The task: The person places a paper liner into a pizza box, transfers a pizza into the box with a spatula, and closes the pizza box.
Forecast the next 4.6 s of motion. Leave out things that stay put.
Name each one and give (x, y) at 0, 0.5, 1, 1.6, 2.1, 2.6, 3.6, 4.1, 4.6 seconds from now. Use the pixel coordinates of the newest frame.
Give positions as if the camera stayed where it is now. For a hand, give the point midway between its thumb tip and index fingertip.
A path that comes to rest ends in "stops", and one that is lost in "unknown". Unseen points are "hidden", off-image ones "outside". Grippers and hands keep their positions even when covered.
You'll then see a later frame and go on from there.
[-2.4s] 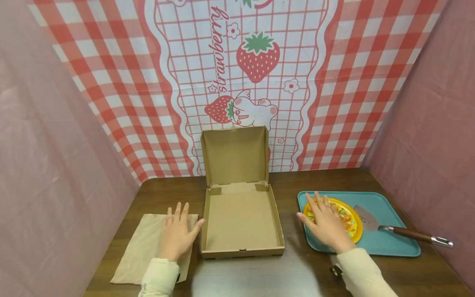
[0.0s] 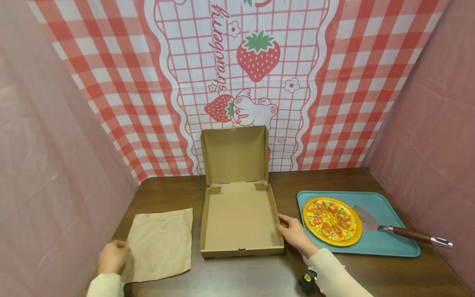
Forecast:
brown paper liner: (159, 244) (157, 240) (154, 230) (171, 207) (204, 205) (224, 213) (237, 219) (240, 220) (242, 220)
left hand: (132, 245) (129, 240) (131, 234) (147, 216) (176, 213) (196, 216) (212, 216) (216, 216) (215, 220)

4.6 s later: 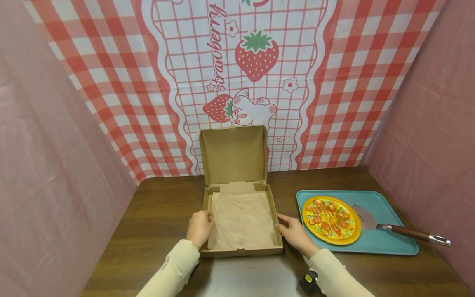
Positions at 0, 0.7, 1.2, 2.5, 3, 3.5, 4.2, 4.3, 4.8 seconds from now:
left hand: (215, 220) (216, 223) (217, 223) (254, 212) (292, 217) (314, 222) (313, 226) (312, 226) (309, 227)
right hand: (280, 218) (281, 219) (280, 219) (297, 207) (348, 197) (384, 206) (404, 226) (404, 227) (409, 235)

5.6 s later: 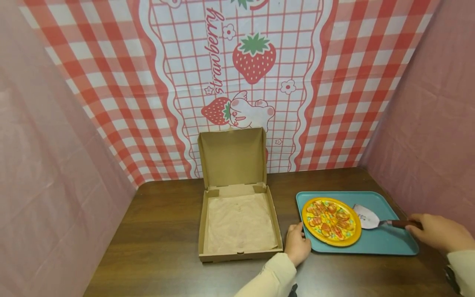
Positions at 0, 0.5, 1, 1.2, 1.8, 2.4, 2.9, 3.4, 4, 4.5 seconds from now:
metal spatula with wooden handle: (392, 223) (403, 221) (401, 228) (400, 228) (390, 230) (374, 227) (368, 225) stops
right hand: (410, 227) (423, 221) (420, 227) (416, 228) (404, 230) (386, 228) (378, 224) (378, 226) (378, 227) (382, 224)

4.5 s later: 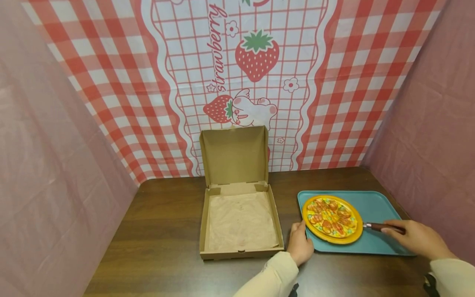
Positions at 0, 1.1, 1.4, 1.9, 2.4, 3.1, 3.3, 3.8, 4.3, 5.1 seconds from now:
yellow toy pizza: (332, 219) (332, 193) (323, 187) (305, 184) (283, 187) (259, 197) (255, 200) (243, 208) (238, 217) (238, 220)
metal spatula with wooden handle: (372, 226) (374, 203) (364, 196) (345, 190) (321, 190) (295, 196) (290, 199) (276, 204) (270, 209) (269, 210)
left hand: (311, 227) (315, 230) (315, 222) (281, 205) (221, 201) (204, 217) (205, 220) (207, 222) stops
right hand: (384, 224) (388, 204) (379, 196) (359, 191) (334, 191) (309, 197) (303, 199) (288, 202) (280, 208) (280, 210)

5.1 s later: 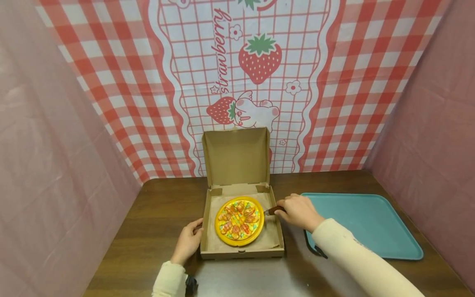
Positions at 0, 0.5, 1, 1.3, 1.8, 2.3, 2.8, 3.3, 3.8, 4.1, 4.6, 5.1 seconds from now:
metal spatula with wooden handle: (270, 211) (269, 210) (271, 210) (276, 208) (282, 205) (282, 203) (285, 199) (301, 194) (332, 197) (359, 204) (392, 221) (398, 232)
right hand: (281, 211) (282, 210) (283, 208) (287, 206) (293, 204) (295, 201) (297, 197) (314, 195) (346, 200) (371, 208) (404, 226) (412, 236)

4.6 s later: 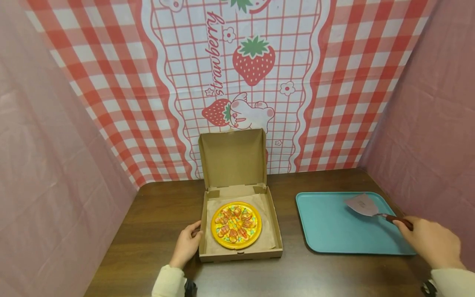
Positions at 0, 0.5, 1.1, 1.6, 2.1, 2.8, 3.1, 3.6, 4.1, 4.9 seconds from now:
metal spatula with wooden handle: (387, 217) (394, 228) stops
left hand: (207, 225) (207, 225) (207, 225) (207, 225) (207, 225) (207, 225) (207, 225) (207, 224) (206, 217) (200, 174)
right hand: (399, 222) (407, 232) (408, 235) (406, 238) (403, 234) (337, 203) (308, 204) (284, 212) (279, 212) (279, 165)

